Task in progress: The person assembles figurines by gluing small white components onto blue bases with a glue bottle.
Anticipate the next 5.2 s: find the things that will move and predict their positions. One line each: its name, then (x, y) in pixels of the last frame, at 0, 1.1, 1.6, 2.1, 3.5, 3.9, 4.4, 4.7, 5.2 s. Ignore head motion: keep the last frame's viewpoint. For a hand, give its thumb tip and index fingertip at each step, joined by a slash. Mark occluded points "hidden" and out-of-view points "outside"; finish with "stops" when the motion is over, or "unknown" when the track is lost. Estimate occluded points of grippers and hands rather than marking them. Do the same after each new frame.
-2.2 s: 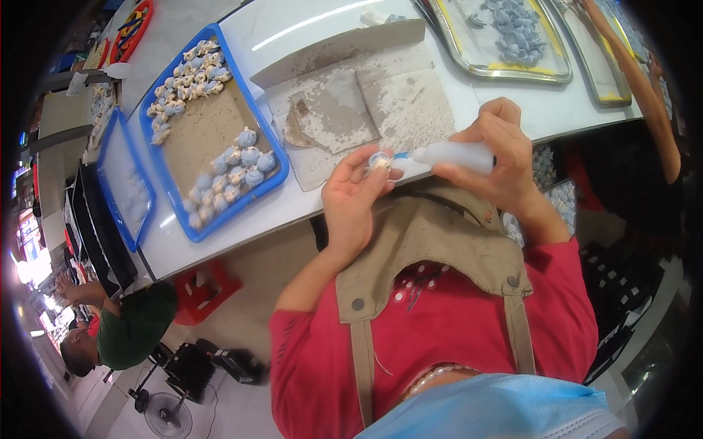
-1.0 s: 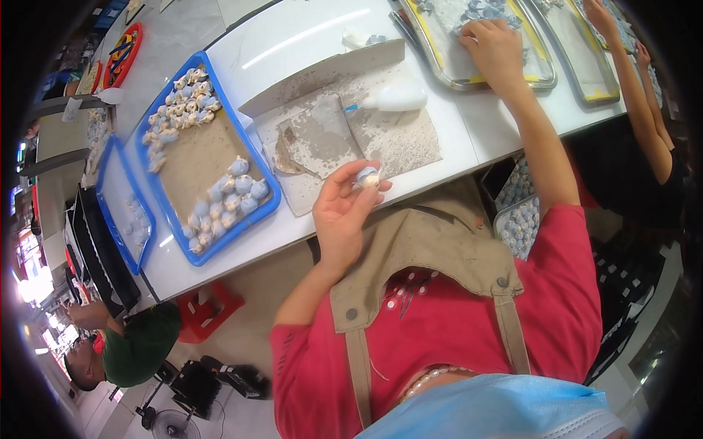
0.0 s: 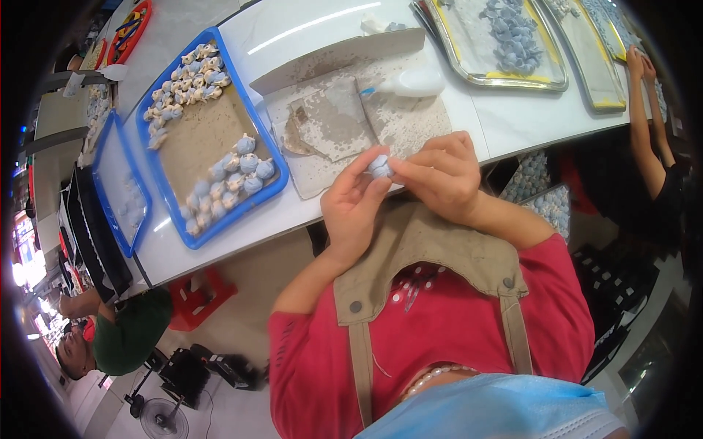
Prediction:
white glue bottle with blue nozzle: (413, 83) (413, 83) (413, 83) (413, 83) (446, 163) (451, 159) (450, 158) (441, 113) (413, 86)
small blue and cream figurine: (380, 168) (407, 194) (191, 162) (180, 196) stops
small blue and cream figurine: hidden hidden hidden (161, 128) (377, 169) (378, 168) (378, 171) (368, 167) (364, 167)
small blue cap piece: (381, 165) (409, 195) (192, 159) hidden hidden hidden hidden hidden hidden
left hand: (386, 181)/(376, 146) (405, 207)/(411, 182) (202, 162)/(189, 149) (167, 136)/(159, 124) (388, 179)/(375, 152) (383, 178)/(373, 155) (382, 177)/(374, 154) (369, 176)/(363, 153) (369, 182)/(360, 152)
right hand: (404, 175)/(396, 162) (419, 216)/(399, 174) (418, 165)/(395, 133) (432, 96)/(425, 83) (434, 170)/(454, 147) (439, 164)/(462, 143) (439, 163)/(459, 146) (435, 118)/(451, 100) (489, 45)/(498, 39)

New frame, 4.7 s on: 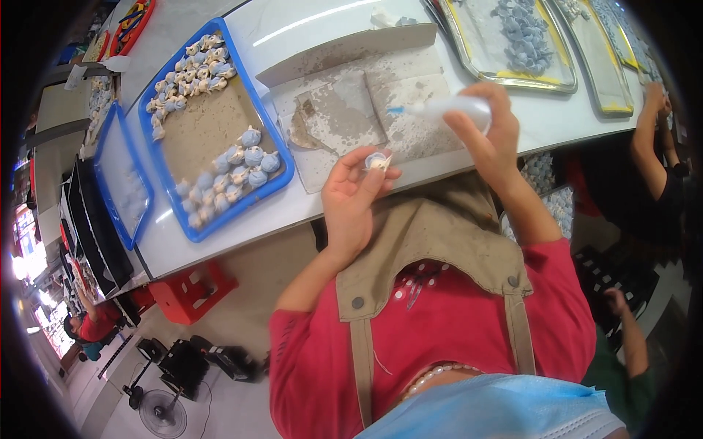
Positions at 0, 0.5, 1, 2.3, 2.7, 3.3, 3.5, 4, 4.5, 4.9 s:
white glue bottle with blue nozzle: (453, 111) (425, 81) (425, 81) (425, 81) (425, 81) (425, 81) (425, 81) (425, 81) (420, 83) (445, 94)
small blue and cream figurine: (377, 162) (372, 162) (388, 160) (392, 162) (407, 173) (413, 183) (410, 179) (320, 150) (244, 132) (244, 132)
small blue and cream figurine: hidden hidden hidden hidden hidden hidden hidden hidden (204, 83) (383, 156)
small blue cap piece: hidden hidden (485, 1) (395, 161) (411, 172) (417, 184) (412, 180) hidden hidden hidden
left hand: (378, 171)/(372, 147) (377, 178)/(369, 147) (393, 171)/(386, 144) (397, 172)/(391, 146) (411, 188)/(405, 150) (413, 196)/(418, 171) (406, 192)/(408, 168) (235, 118)/(230, 107) (214, 96)/(204, 70) (377, 163)/(378, 136)
right hand: (446, 115)/(463, 98) (501, 44)/(510, 38) (485, 10)/(481, 0) (418, 165)/(414, 159) (419, 179)/(406, 135) (425, 197)/(412, 165) (416, 195)/(400, 160) (424, 147)/(414, 129) (428, 84)/(435, 61) (441, 108)/(455, 86)

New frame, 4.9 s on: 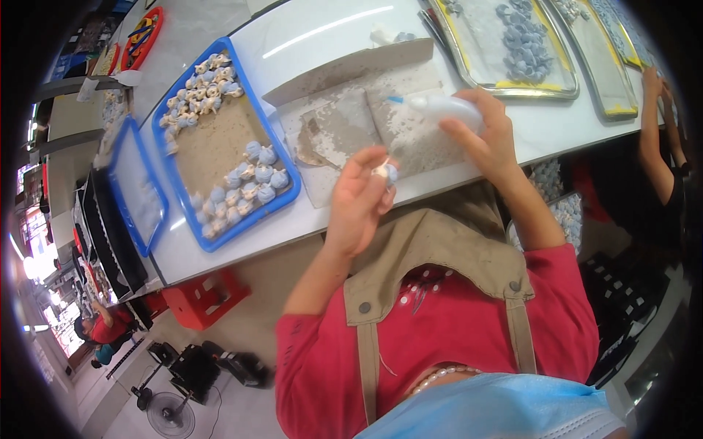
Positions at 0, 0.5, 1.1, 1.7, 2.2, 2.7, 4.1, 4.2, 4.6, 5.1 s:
white glue bottle with blue nozzle: (446, 110) (474, 176) (454, 189) (461, 181) (455, 125) (419, 102) stops
small blue and cream figurine: (386, 173) (393, 176) (392, 182) (395, 181) (386, 179) (383, 178) (388, 169) (391, 171) (399, 176) (400, 178)
small blue cap piece: hidden hidden hidden hidden hidden hidden (389, 169) (393, 172) (401, 177) (402, 177)
left hand: (379, 181)/(380, 154) (400, 187)/(389, 159) (401, 194)/(389, 165) (401, 190)/(390, 165) (392, 191)/(381, 165) (391, 194)/(378, 163) (390, 182)/(380, 152) (393, 184)/(385, 154) (402, 188)/(395, 156) (402, 189)/(399, 162)
right hand: (442, 124)/(456, 102) (461, 183)/(484, 157) (443, 193)/(466, 165) (449, 184)/(474, 164) (446, 130)/(462, 114) (505, 69)/(510, 66) (408, 191)/(405, 179) (410, 185)/(407, 171) (416, 186)/(417, 171) (417, 185)/(419, 173)

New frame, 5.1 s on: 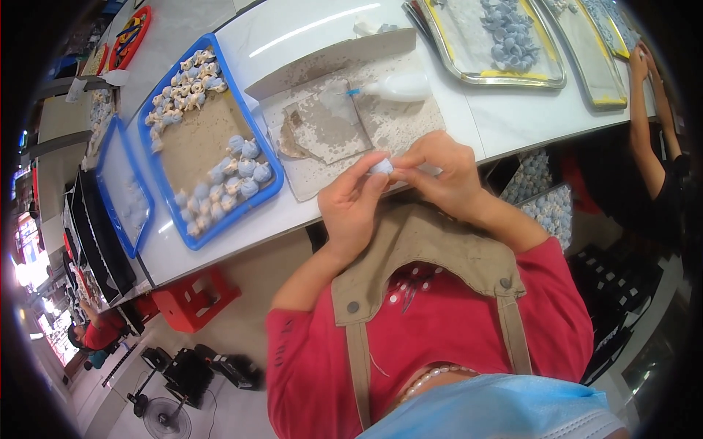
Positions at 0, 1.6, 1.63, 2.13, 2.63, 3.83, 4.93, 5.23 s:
white glue bottle with blue nozzle: (400, 87) (400, 87) (400, 87) (398, 89) (402, 96) (434, 173) (438, 165) (430, 115)
small blue and cream figurine: (381, 168) (209, 142) (210, 146) (223, 156) stops
small blue and cream figurine: hidden hidden hidden (211, 78) (216, 80) (369, 173) (369, 172) (365, 170)
small blue cap piece: (382, 166) (212, 139) (212, 139) hidden hidden hidden hidden hidden
left hand: (383, 178)/(379, 151) (227, 140)/(220, 128) (223, 140)/(218, 129) (227, 91)/(220, 80) (219, 85)/(214, 70) (377, 184)/(368, 157) (371, 179)/(365, 156) (367, 178)/(361, 155)
right hand: (398, 173)/(399, 161) (406, 157)/(392, 141) (408, 153)/(395, 140) (414, 73)/(413, 59) (404, 109)/(408, 83) (425, 181)/(447, 155) (427, 171)/(449, 151) (426, 119)/(437, 103)

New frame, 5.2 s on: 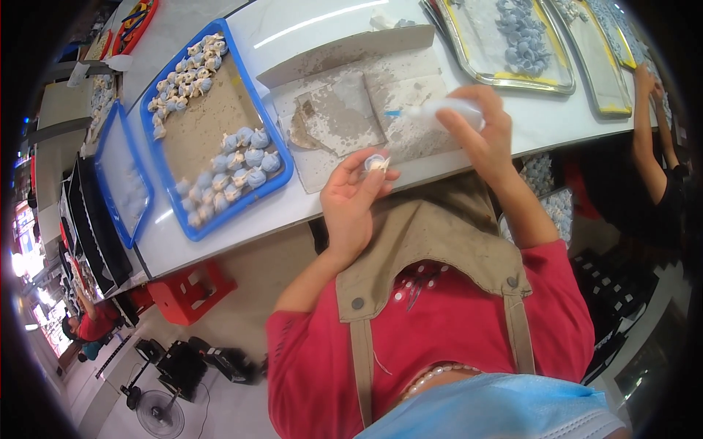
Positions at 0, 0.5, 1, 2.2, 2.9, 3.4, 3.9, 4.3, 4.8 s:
white glue bottle with blue nozzle: (446, 112) (425, 91) (425, 91) (425, 91) (425, 91) (425, 91) (425, 91) (425, 91) (429, 96)
small blue and cream figurine: (376, 165) (380, 166) (386, 161) (394, 165) (413, 186) (414, 194) (303, 141) (217, 150) (217, 150)
small blue cap piece: hidden hidden (478, 57) (395, 163) (414, 186) (415, 194) (304, 140) hidden hidden
left hand: (378, 173)/(373, 149) (385, 184)/(374, 153) (389, 174)/(382, 147) (397, 176)/(391, 146) (414, 197)/(411, 165) (413, 203)/(418, 181) (306, 148)/(298, 124) (207, 120)/(206, 109) (230, 97)/(237, 77)
right hand: (441, 116)/(453, 101) (511, 37)/(519, 30) (482, 47)/(486, 44) (411, 175)/(411, 165) (419, 201)/(398, 160) (419, 208)/(404, 175) (411, 184)/(394, 140) (446, 113)/(437, 97) (433, 104)/(436, 78)

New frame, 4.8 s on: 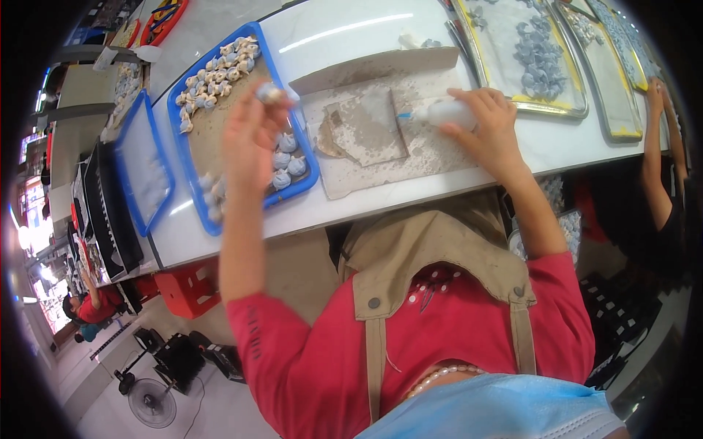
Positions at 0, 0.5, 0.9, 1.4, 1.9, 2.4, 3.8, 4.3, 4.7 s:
white glue bottle with blue nozzle: (448, 113) (486, 160) (474, 180) (471, 179) (474, 174) (447, 115) (440, 101) stops
small blue and cream figurine: (271, 95) (405, 170) (404, 178) (404, 179) (405, 180) (396, 178) (408, 179) (410, 178) (412, 183)
left hand: (259, 99)/(267, 80) (409, 181)/(403, 153) (413, 190)/(405, 160) (412, 190)/(404, 163) (408, 188)/(404, 162) (404, 193)/(397, 162) (421, 198)/(411, 156) (393, 174)/(409, 156) (396, 176)/(412, 159)
right hand: (452, 121)/(456, 95) (475, 167)/(489, 144) (460, 187)/(484, 164) (458, 184)/(482, 163) (459, 180)/(484, 162) (449, 111)/(459, 102) (428, 193)/(407, 168) (426, 200)/(437, 168) (422, 196)/(429, 164)

